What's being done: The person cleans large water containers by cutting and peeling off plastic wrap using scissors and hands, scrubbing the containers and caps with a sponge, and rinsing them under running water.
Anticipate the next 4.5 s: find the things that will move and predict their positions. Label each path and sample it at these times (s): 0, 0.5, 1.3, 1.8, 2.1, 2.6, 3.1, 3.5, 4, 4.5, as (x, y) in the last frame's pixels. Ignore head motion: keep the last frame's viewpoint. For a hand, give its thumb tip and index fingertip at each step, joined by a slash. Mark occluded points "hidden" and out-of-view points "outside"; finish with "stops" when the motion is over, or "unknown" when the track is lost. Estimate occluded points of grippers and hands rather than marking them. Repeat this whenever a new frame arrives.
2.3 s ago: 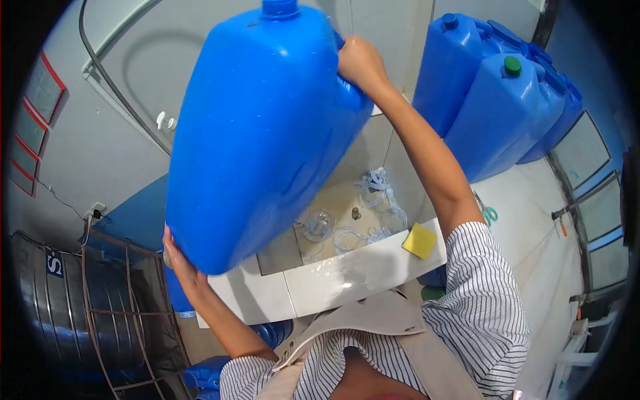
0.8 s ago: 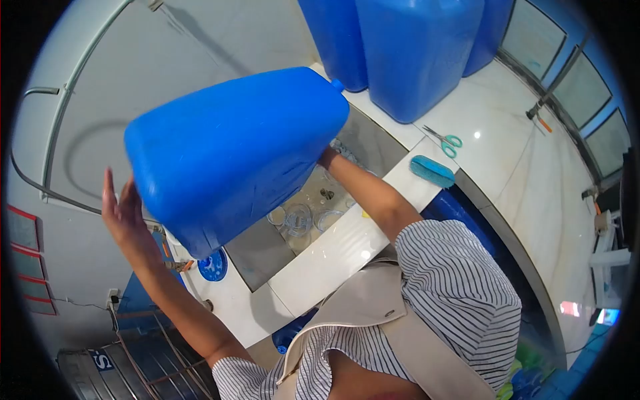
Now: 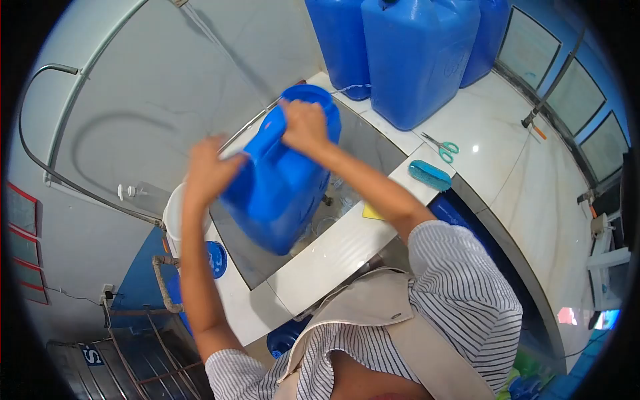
bright blue jerrycan: (280, 175) (270, 208) (248, 213) (251, 208) (249, 210) (251, 208) (258, 197) (308, 183) (336, 184) (336, 184)
teal scrub brush: (430, 175) (420, 172) (299, 126) (271, 114) (295, 117) (337, 125) (379, 136) (427, 156) hidden hidden
small blue cap: (204, 259) (204, 259) (204, 259) (204, 259) (204, 259) (204, 259) (204, 259) (204, 259) (204, 259) (204, 240)
left hand: (241, 158)/(221, 136) (233, 233)/(225, 227) (224, 276)/(214, 265) (228, 275)/(220, 264) (228, 277)/(219, 267) (230, 275)/(221, 265) (228, 244)/(222, 233) (304, 190)/(298, 182) (275, 193)/(268, 185) (207, 239)/(195, 234)
right hand: (287, 123)/(284, 105) (427, 185)/(421, 165) (279, 116)/(279, 129) (272, 112)/(272, 123) (285, 137)/(286, 147) (278, 122)/(276, 133) (373, 126)/(375, 119) (414, 142)/(414, 126) (327, 135)/(324, 138) (258, 114)/(260, 118)

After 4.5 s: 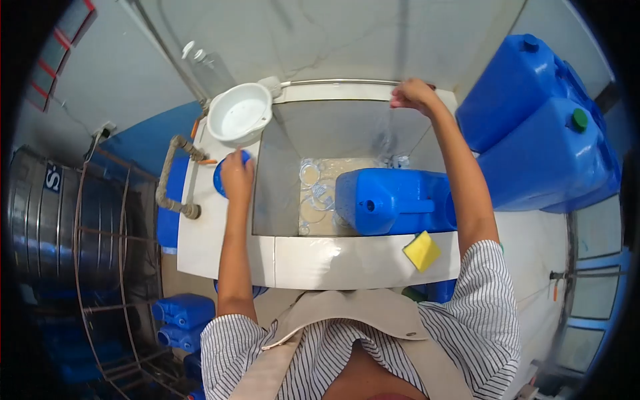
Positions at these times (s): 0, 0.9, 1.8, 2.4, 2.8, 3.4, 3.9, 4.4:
bright blue jerrycan: (398, 202) (398, 202) (411, 205) (413, 205) (413, 205) (405, 203) stops
small blue cap: (244, 157) (397, 103) (369, 204) (367, 205) (368, 206) (386, 167) stops
left hand: (250, 160)/(240, 146) (401, 86)/(405, 87) (378, 197)/(357, 214) (377, 196)/(358, 207) (380, 209)/(369, 199) (388, 160)/(384, 167) stops
right hand: (395, 89)/(393, 93) (401, 79)/(397, 84) (390, 167)/(388, 162) (418, 172)/(418, 164) (497, 240)/(499, 234) (393, 239)/(389, 223) (385, 237)/(380, 219) (385, 240)/(381, 218)

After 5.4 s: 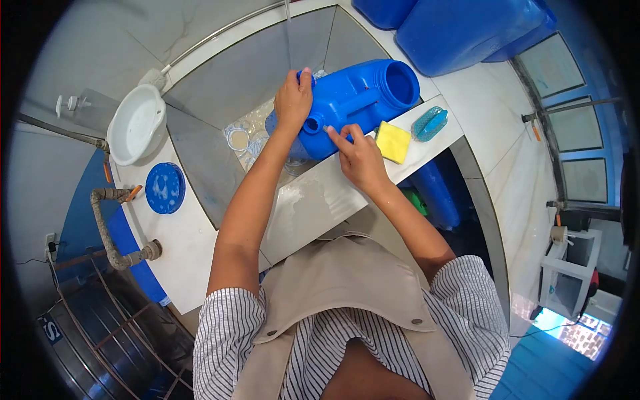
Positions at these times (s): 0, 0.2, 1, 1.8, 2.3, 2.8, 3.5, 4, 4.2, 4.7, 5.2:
small blue cap: (304, 78) (303, 79) (301, 51) (301, 129) (312, 126) stops
large blue lid: (165, 188) (165, 188) (165, 188) (165, 188) (165, 188) (165, 188) (181, 141) (280, 23) (282, 26) (288, 12) outside
left hand: (307, 69)/(301, 77) (304, 66)/(302, 78) (310, 44)/(316, 44) (317, 115)/(294, 130) (328, 120)/(315, 101) (263, 134)/(246, 122) (204, 139)/(161, 140) (296, 10)/(253, 18) (263, 2)/(283, 16) (263, 7)/outside (249, 23)/(239, 15)
right hand: (343, 151)/(327, 133) (338, 173)/(323, 157) (338, 83)/(326, 82) (328, 82)/(325, 83) (329, 83)/(327, 85) (325, 85)/(321, 83) outside/(272, 1) outside outside outside (297, 23)/(282, 18)

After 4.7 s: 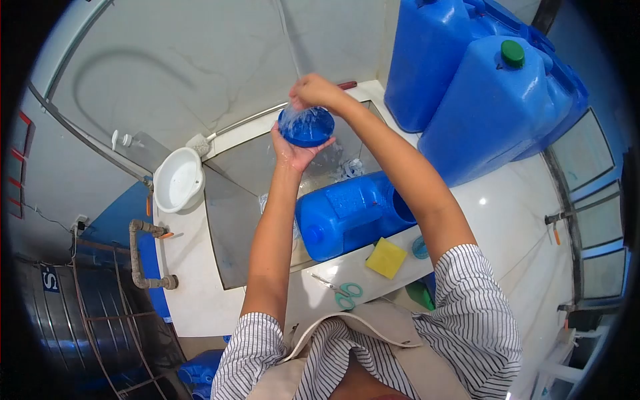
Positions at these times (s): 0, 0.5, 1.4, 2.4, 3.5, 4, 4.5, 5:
bright blue jerrycan: (352, 213) (352, 213) (352, 213) (293, 212) (303, 207) (389, 209) (574, 228) (575, 174)
small blue cap: (314, 234) (314, 234) (314, 234) hidden hidden hidden hidden (607, 159)
large blue lid: (306, 125) (311, 105) (311, 122) (293, 101) (347, 180) (569, 164) hidden (614, 155)
left hand: (283, 118)/(308, 108) (274, 129)/(268, 116) (308, 132)/(306, 127) (272, 221)/(263, 208) (296, 207)/(292, 196) (308, 159)/(328, 37) (612, 193)/(608, 168) (535, 195)/(537, 189)
right hand: (292, 93)/(289, 97) (315, 134)/(302, 127) (320, 126)/(309, 119) (307, 130)/(292, 124) (316, 184)/(323, 153) (497, 281)/(531, 253) (513, 273)/(556, 271) (560, 196)/(577, 202)

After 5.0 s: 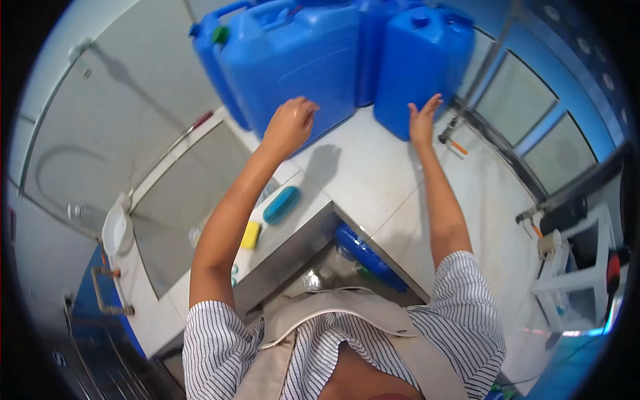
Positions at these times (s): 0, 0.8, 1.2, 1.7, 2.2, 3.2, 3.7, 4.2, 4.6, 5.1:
teal-handled scissors: (234, 274) (234, 274) (234, 274) (234, 274) (234, 274) (234, 274) (234, 274) (234, 274) (220, 275) (208, 231)
light blue jerrycan with dark lid: hidden outside outside outside outside outside (116, 303) (210, 206) (203, 209) (179, 217)
light blue jerrycan with pale lid: hidden outside outside outside (221, 399) (257, 372) stops
small blue cap: hidden hidden outside outside outside hidden hidden (172, 232) (171, 228) (167, 235)
large dark blue lid: hidden outside outside outside outside outside (74, 283) (237, 173) (244, 179) (244, 179)
left hand: (308, 111)/(314, 105) (193, 383)/(189, 379) outside outside outside outside (106, 341)/(95, 335) (211, 205)/(201, 199) (183, 235)/(177, 224) (173, 235)/(171, 231)
right hand: (411, 101)/(441, 95) (203, 365)/(195, 368) outside outside outside outside (206, 270)/(205, 267) (241, 233)/(242, 232) (221, 278)/(221, 268) (197, 237)/(202, 240)

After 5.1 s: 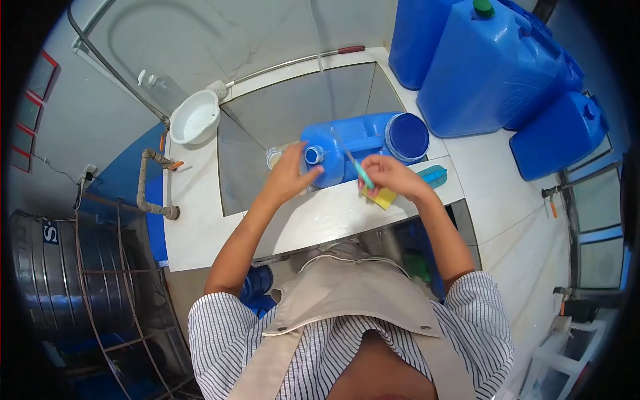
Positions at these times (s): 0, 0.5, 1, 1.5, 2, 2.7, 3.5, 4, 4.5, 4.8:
teal-handled scissors: (361, 172) (331, 142) (293, 165) (283, 145) (258, 146) (281, 89) (370, 121) (262, 115) (310, 151) (266, 123)
light blue jerrycan with dark lid: (360, 146) (321, 146) (321, 146) (321, 146) (321, 146) (321, 146) (290, 158) (267, 163) (261, 163) (269, 166)
small blue cap: (314, 155) (304, 155) (262, 138) (251, 154) (239, 154) (217, 140) (191, 188) stops
clear plastic cap seal: (314, 155) (311, 155) (270, 134) (256, 152) (245, 154) (279, 106) hidden hidden hidden hidden
large dark blue lid: (408, 136) (408, 136) (408, 136) (408, 136) (408, 136) (408, 136) (350, 144) (285, 163) (287, 161) (288, 167)
left hand: (315, 156)/(306, 150) (316, 165)/(311, 144) (271, 141)/(270, 130) (263, 158)/(262, 147) (256, 155)/(251, 148) (227, 140)/(225, 136) (321, 134)/(322, 120) (285, 171)/(258, 153) (292, 166)/(273, 133) (273, 162)/(260, 166)
right hand: (360, 176)/(358, 180) (324, 147)/(322, 151) (287, 165)/(291, 186) (271, 159)/(282, 156) (256, 151)/(256, 142) (283, 99)/(289, 89) (356, 121)/(361, 119) (252, 112)/(252, 116) (298, 151)/(300, 137) (254, 129)/(261, 121)

